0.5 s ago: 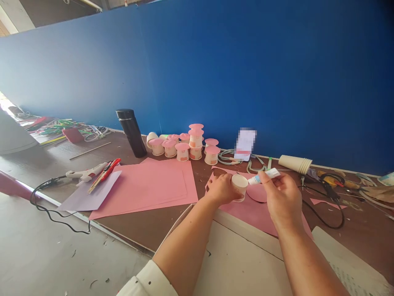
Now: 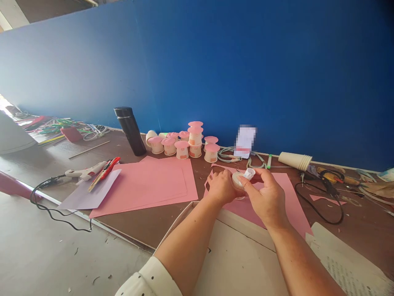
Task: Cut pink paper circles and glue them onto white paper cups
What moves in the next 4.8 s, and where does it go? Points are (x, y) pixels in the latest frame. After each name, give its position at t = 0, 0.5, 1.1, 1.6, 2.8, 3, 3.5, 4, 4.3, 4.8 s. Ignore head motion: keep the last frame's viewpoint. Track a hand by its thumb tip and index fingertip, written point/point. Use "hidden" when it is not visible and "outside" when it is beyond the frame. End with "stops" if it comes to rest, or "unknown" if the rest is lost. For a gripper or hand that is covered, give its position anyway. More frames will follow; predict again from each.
white glue tube: (247, 175) (247, 174) (241, 172) (239, 171) (263, 172) (259, 170) (255, 165) (251, 164) (250, 163) (267, 169)
left hand: (246, 192)/(231, 180) (243, 190)/(232, 180) (241, 189)/(232, 179) (240, 189)/(231, 178) (248, 193)/(233, 181) (248, 193)/(233, 181) (247, 193)/(234, 181) (249, 194)/(234, 183) (249, 195)/(234, 182) (253, 193)/(233, 165)
right hand: (241, 177)/(248, 173) (241, 176)/(247, 172) (235, 173)/(241, 169) (236, 171)/(238, 165) (259, 169)/(260, 166) (255, 168)/(257, 162) (253, 164)/(254, 157) (249, 162)/(248, 154) (249, 163)/(249, 155) (273, 163)/(268, 165)

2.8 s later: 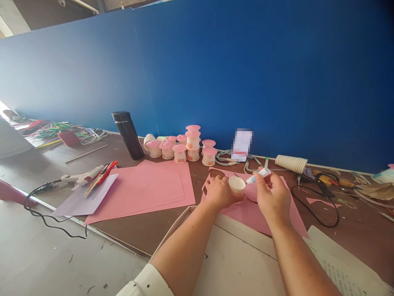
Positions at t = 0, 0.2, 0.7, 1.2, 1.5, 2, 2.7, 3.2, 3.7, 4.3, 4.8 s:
white glue tube: (259, 175) (255, 173) (251, 169) (248, 168) (246, 167) (263, 173) (285, 184) (296, 192) (293, 194) (288, 179) (270, 175)
left hand: (245, 196)/(230, 185) (245, 196)/(230, 184) (244, 197)/(231, 185) (246, 198)/(231, 186) (246, 198)/(231, 186) (249, 196)/(230, 168) (218, 162)/(216, 165) (221, 169)/(217, 171) (222, 170)/(218, 172) (207, 174)/(208, 173) (222, 176)/(221, 175)
right hand: (255, 173)/(257, 169) (251, 172)/(253, 165) (249, 167)/(250, 160) (245, 166)/(245, 158) (245, 166)/(246, 158) (268, 167)/(264, 168) (285, 175)/(281, 179) (292, 190)/(296, 189) (290, 195)/(294, 191) (289, 168)/(287, 171) (271, 171)/(269, 170)

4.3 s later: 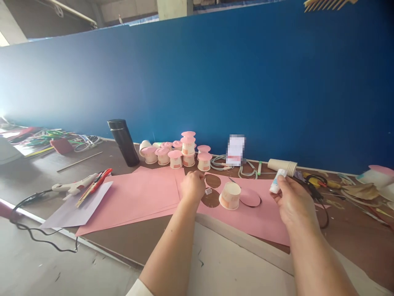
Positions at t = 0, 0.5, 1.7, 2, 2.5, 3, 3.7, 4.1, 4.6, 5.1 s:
white glue tube: (278, 182) (260, 179) (250, 179) (249, 180) (248, 180) (288, 198) hidden hidden hidden hidden
pink paper circle: (249, 197) (249, 197) (249, 197) (249, 197) (249, 197) (249, 197) (249, 197) (249, 197) (256, 173) (239, 182)
small white glue cap: (209, 191) hidden (234, 183) (234, 184) (234, 183) hidden hidden hidden hidden hidden
left hand: (202, 179)/(203, 179) (216, 181)/(216, 180) (235, 188)/(236, 182) (235, 189)/(237, 182) (237, 187)/(238, 184) (215, 178)/(212, 171) (214, 182)/(212, 179) (214, 183)/(212, 179) (216, 173)/(218, 175) unknown
right hand: (277, 172)/(277, 175) (261, 175)/(260, 174) (247, 177)/(250, 174) (247, 177)/(249, 174) (243, 178)/(245, 176) (287, 191)/(286, 191) (256, 200)/(262, 203) (255, 199)/(260, 199) (270, 180)/(269, 179) (254, 185)/(247, 179)

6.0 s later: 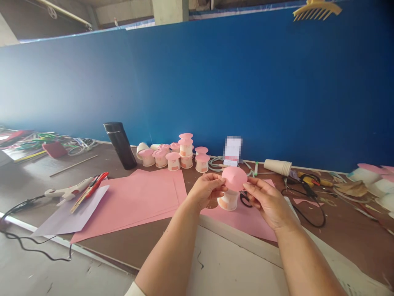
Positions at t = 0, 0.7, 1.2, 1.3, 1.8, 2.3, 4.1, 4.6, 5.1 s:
pink paper circle: (235, 178) (232, 185) (232, 187) (232, 187) (232, 188) (232, 189) (229, 190) stops
left hand: (226, 177)/(223, 181) (224, 180)/(222, 184) (224, 182)/(221, 186) (223, 181)/(221, 186) (224, 184)/(220, 188) (225, 185)/(220, 188) (224, 182)/(228, 182) (232, 190)/(228, 183) unknown
right hand: (244, 182)/(243, 180) (241, 183)/(240, 182) (239, 186)/(239, 184) (238, 186)/(239, 184) (238, 187)/(238, 185) (238, 187)/(237, 186) (235, 184)/(230, 182) (230, 190)/(229, 180) (229, 190)/(228, 180)

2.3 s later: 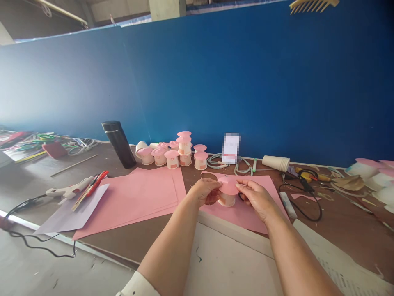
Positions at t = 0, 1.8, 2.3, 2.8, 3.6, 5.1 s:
left hand: (223, 182)/(218, 185) (222, 178)/(226, 178) (229, 187)/(226, 180) unknown
right hand: (236, 183)/(235, 182) (233, 181)/(228, 179) (227, 186)/(227, 177) (226, 186)/(226, 177) (236, 181)/(238, 176) (235, 184)/(237, 178)

